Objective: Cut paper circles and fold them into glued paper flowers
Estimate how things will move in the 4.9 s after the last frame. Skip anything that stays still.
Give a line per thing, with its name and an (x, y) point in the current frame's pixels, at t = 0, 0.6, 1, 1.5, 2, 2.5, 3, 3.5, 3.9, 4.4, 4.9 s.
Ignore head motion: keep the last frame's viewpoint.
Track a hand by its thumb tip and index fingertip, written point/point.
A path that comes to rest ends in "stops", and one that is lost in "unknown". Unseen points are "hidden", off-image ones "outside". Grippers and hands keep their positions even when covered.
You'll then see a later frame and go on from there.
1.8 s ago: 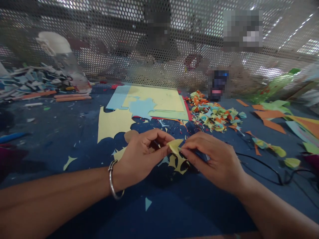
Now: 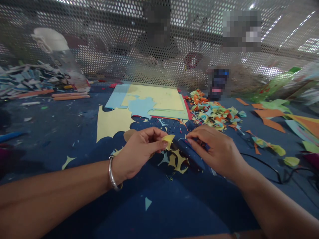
small folded yellow paper piece: (169, 140) (171, 144) (170, 143) (168, 142) (167, 142) (165, 140) (168, 142) (169, 143) (172, 146) stops
blue hot glue gun: (202, 135) (202, 135) (202, 135) (202, 135) (212, 139) (216, 138) stops
left hand: (172, 142)/(166, 141) (174, 148)/(168, 145) (174, 147)/(166, 145) (172, 145)/(166, 143) (170, 145)/(165, 142) (169, 143)/(163, 140) (172, 146)/(165, 142) (173, 149)/(167, 144) (173, 146)/(171, 146) (176, 151)/(174, 146) (173, 148)/(170, 149)
right hand: (191, 141)/(187, 140) (181, 157)/(175, 153) (182, 158)/(178, 156) (208, 159)/(217, 167) (230, 156)/(234, 157) (216, 150)/(214, 146) (180, 156)/(173, 154) (179, 158)/(173, 154) (178, 156)/(174, 154) (182, 150)/(180, 151) (182, 147)/(182, 147)

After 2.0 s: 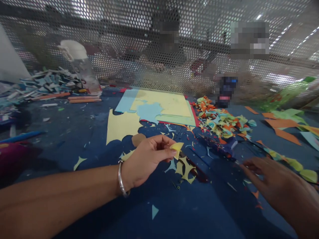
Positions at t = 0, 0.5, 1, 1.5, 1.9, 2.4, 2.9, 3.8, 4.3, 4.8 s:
small folded yellow paper piece: (176, 149) (174, 146) (177, 149) (179, 150) (182, 153) (183, 153) (183, 153) (180, 157) (180, 156) (183, 154)
blue hot glue gun: (222, 148) (229, 148) stops
left hand: (180, 152)/(175, 149) (178, 150)/(172, 146) (181, 153)/(174, 149) (183, 156)/(176, 151) (182, 153)/(181, 153) (186, 159)/(183, 153) (182, 155)/(180, 156) (182, 163)/(179, 159) (183, 161)/(177, 163) (187, 156)/(181, 158)
right hand: (241, 167)/(245, 169) (227, 160)/(224, 156) (189, 164)/(182, 161) (188, 166)/(182, 162) (187, 164)/(183, 162) (191, 158)/(189, 159) (191, 155)/(192, 155) (188, 159)/(187, 163) (189, 158)/(187, 162) (191, 157)/(190, 162)

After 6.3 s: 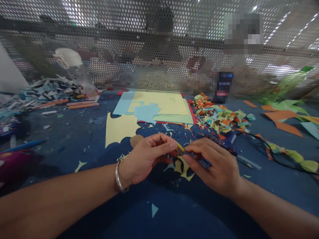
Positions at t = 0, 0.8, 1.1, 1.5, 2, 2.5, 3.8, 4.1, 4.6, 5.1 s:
left hand: (178, 143)/(173, 147) (180, 145)/(175, 150) (178, 143)/(173, 148) (179, 144)/(173, 148) (182, 148)/(177, 151) (184, 153)/(180, 149) (183, 152)/(180, 152) (181, 150)/(178, 150) (178, 148)/(172, 142) (176, 147)/(171, 145)
right hand: (187, 157)/(186, 154) (190, 154)/(188, 152) (189, 155)/(186, 151) (190, 154)/(187, 152) (190, 155)/(186, 153) (189, 156)/(185, 154) (190, 157)/(188, 156) (189, 157)/(186, 155) (192, 155)/(188, 153) (240, 142)/(228, 135)

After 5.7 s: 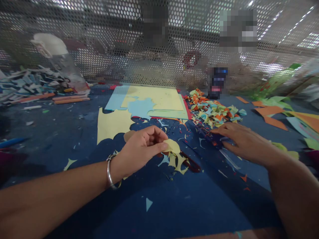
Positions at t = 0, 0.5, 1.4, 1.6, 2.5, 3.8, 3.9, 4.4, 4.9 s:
blue hot glue gun: (215, 139) (213, 138) (205, 151) (205, 152) (206, 155) (212, 154) (215, 151) (215, 140) (227, 151)
left hand: (171, 144)/(166, 141) (167, 139)/(163, 138) (168, 142)/(165, 142) (168, 143)/(165, 143) (168, 145)/(167, 146) (166, 146)/(167, 148) (166, 145)/(167, 147) (167, 140)/(164, 141) (168, 141)/(166, 142)
right hand: (224, 139)/(212, 133) (216, 143)/(209, 134) (205, 159)/(205, 157) (206, 161)/(206, 159) (206, 163)/(207, 161) (211, 160)/(209, 155) (212, 158)/(210, 152) (222, 142)/(216, 136) (206, 149)/(201, 138)

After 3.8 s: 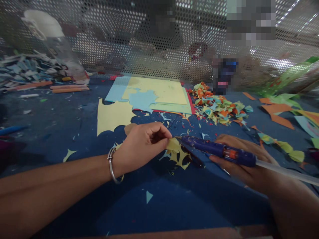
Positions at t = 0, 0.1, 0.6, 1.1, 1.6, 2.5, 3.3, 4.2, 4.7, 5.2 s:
small folded yellow paper piece: (173, 144) (173, 144) (174, 138) (176, 138) (181, 144) (180, 147) (177, 150) (171, 147) (176, 150) (176, 151)
blue hot glue gun: (219, 150) (223, 148) (219, 136) (238, 165) stops
left hand: (168, 140)/(170, 142) (168, 140)/(169, 141) (169, 134)/(167, 135) (171, 135)/(169, 136) (174, 139)/(175, 143) (180, 151)/(175, 150) (181, 154)/(174, 154) (169, 140)/(176, 143) (180, 153)/(183, 150) (185, 159)/(186, 154)
right hand: (216, 156)/(214, 151) (217, 154)/(215, 148) (226, 138)/(220, 132) (210, 145)/(206, 134) (192, 146)/(189, 148) (186, 149)/(184, 153) (181, 153)/(181, 156) (180, 166)/(178, 167) (185, 158)/(183, 160) (185, 160)/(182, 161)

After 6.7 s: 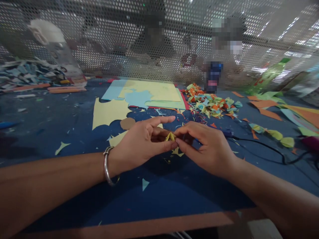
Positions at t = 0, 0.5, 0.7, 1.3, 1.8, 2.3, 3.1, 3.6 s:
left hand: (181, 145)/(175, 120) (179, 141)/(177, 128) (171, 125)/(168, 126) (174, 137)/(171, 133) (174, 137)/(175, 135) (174, 136)/(176, 134) (170, 137)/(169, 135) (172, 143)/(171, 137)
right hand: (179, 141)/(176, 140) (182, 138)/(178, 140) (183, 138)/(179, 139) (182, 137)/(179, 139) (182, 138)/(178, 140) (182, 138)/(178, 140) (181, 142)/(177, 144) (177, 150)/(174, 151)

